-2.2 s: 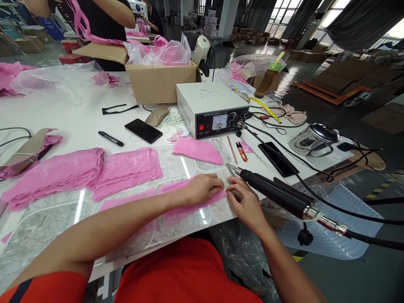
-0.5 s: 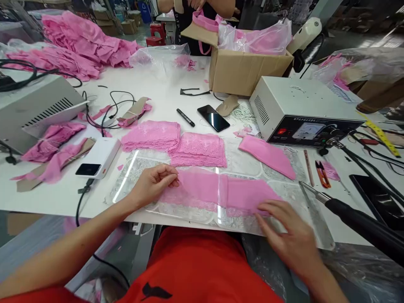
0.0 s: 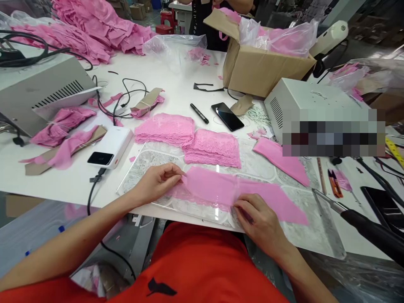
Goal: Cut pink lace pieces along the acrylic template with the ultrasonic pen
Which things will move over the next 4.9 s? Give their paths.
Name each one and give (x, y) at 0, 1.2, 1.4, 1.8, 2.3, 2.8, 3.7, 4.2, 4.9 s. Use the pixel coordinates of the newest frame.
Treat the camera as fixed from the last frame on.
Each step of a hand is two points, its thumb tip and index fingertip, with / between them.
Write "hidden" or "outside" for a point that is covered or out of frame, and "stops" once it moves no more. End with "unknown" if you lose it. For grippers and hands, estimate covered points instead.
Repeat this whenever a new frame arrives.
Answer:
black ultrasonic pen: (377, 237) (377, 237) (377, 237) (377, 237) (377, 237) (377, 237) (377, 237) (377, 237) outside
pink lace piece: (208, 186) (211, 188) (212, 176) stops
left hand: (182, 176)/(184, 178) (192, 199)/(206, 189) (194, 200)/(207, 188) (230, 203)/(242, 201) (245, 200)/(242, 204) (253, 210)/(265, 205) (259, 210)/(274, 200) (268, 209)/(279, 199) (276, 212)/(293, 209)
right hand: (239, 205)/(234, 207) (230, 189)/(220, 184) (244, 186)/(234, 179) (300, 207)/(292, 198) (308, 217)/(303, 210) (315, 219)/(307, 208) (306, 218)/(302, 202) (322, 222)/(315, 210) (394, 235)/outside

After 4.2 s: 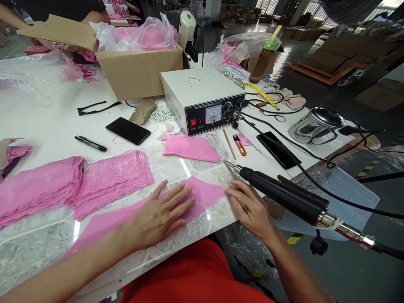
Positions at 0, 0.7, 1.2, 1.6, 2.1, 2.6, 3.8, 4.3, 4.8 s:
black ultrasonic pen: (287, 194) (290, 190) (326, 208) (317, 203) (316, 202) (295, 207) (226, 247) (211, 252) (201, 254)
left hand: (186, 219)/(196, 200) (200, 213)/(213, 199) (203, 214)/(211, 201) (203, 215)/(212, 201) (203, 214)/(212, 201) (165, 227)/(182, 215) (155, 246)/(174, 235) (126, 261)/(148, 241) (127, 276)/(147, 254)
right hand: (232, 198)/(224, 191) (266, 183)/(276, 165) (311, 197)/(299, 190) (293, 193)/(286, 188) (288, 195)/(284, 188) (298, 213)/(288, 196) (204, 252)/(198, 239) (198, 257)/(193, 238) (183, 259)/(179, 239)

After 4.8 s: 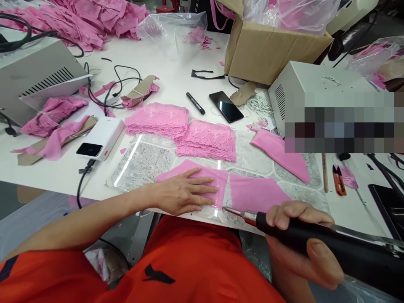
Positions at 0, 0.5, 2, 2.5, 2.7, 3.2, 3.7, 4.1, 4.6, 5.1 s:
black ultrasonic pen: (341, 252) (339, 248) (271, 218) (207, 198) (192, 194) (177, 189) (197, 183) (236, 164) (232, 161) (228, 164)
left hand: (201, 210)/(216, 206) (200, 215)/(214, 205) (149, 189)/(165, 187) (139, 185)/(161, 186) (139, 185)/(161, 187) (139, 185)/(162, 186) (140, 185)/(160, 186) (172, 186)/(182, 180) (173, 187)/(181, 180) (153, 195)/(163, 187)
right hand: (314, 241)/(303, 222) (307, 236)/(299, 219) (277, 215)/(271, 204) (192, 191)/(194, 178) (175, 186)/(179, 175) (163, 185)/(166, 174) (181, 177)/(182, 168) (211, 155)/(215, 148) (208, 153)/(210, 149) (207, 158)/(209, 152)

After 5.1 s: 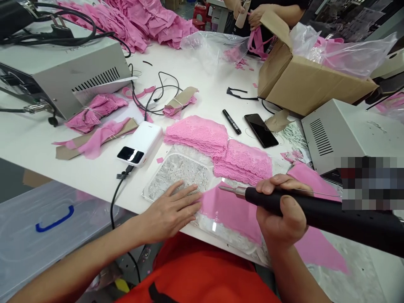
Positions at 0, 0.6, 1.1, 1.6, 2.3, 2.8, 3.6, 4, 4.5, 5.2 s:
black ultrasonic pen: (322, 215) (381, 233) outside outside outside outside outside outside outside outside
left hand: (193, 215)/(203, 207) (193, 214)/(205, 211) (242, 215)/(247, 218) (246, 224)/(254, 217) (254, 234)/(262, 222) (251, 233)/(260, 220) (251, 233)/(261, 221) (252, 233)/(261, 222) (252, 233)/(261, 222) (250, 233)/(259, 216)
right hand: (281, 196)/(284, 190) (328, 210)/(329, 201) (359, 230)/(358, 217) (368, 228)/(371, 216) (373, 228)/(374, 218) (370, 226)/(373, 216) (370, 226)/(372, 219) (376, 242)/(374, 231) (373, 238)/(371, 231) (401, 271)/(387, 253)

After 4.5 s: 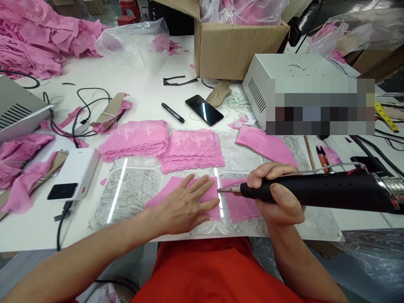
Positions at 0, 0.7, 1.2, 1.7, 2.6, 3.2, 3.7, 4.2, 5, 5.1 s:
black ultrasonic pen: (316, 192) (329, 211) (325, 213) (322, 205) (275, 188) (275, 186) (276, 184) (273, 186) (237, 179) (238, 179)
left hand: (210, 216)/(217, 202) (209, 217)/(216, 196) (209, 218)/(216, 196) (189, 216)/(196, 193) (193, 222)/(199, 199) (197, 223)/(204, 198) (197, 224)/(204, 198) (189, 226)/(195, 199) (166, 225)/(170, 201) (166, 225)/(170, 200)
right hand: (271, 186)/(269, 180) (289, 207)/(282, 195) (277, 207)/(274, 197) (283, 196)/(282, 185) (243, 178)/(243, 172) (242, 177)/(243, 170) (241, 177)/(241, 169) (238, 175)/(239, 171) (209, 173)/(212, 169) (209, 173)/(211, 170)

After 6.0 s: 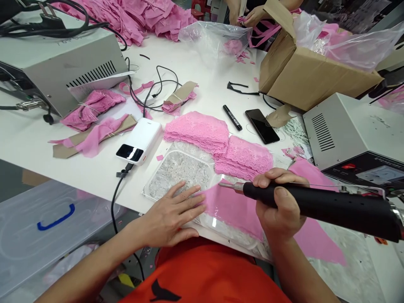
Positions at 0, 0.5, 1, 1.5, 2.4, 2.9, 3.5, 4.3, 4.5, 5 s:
black ultrasonic pen: (321, 205) (306, 208) (301, 206) (293, 209) (326, 213) outside outside outside outside outside
left hand: (196, 232)/(207, 208) (193, 234)/(202, 211) (192, 235)/(200, 214) (189, 237)/(199, 216) (186, 228)/(199, 213) (249, 241)/(257, 236) (264, 252)/(268, 243) (258, 252)/(266, 243) (257, 253)/(266, 243) (271, 253)/(275, 246)
right hand: (272, 187)/(277, 184) (269, 193)/(272, 188) (262, 191)/(266, 188) (255, 195)/(258, 190) (276, 197)/(278, 189) (374, 231)/(375, 221) (378, 242)/(382, 232) (380, 240)/(373, 232) (399, 260)/(389, 246) outside

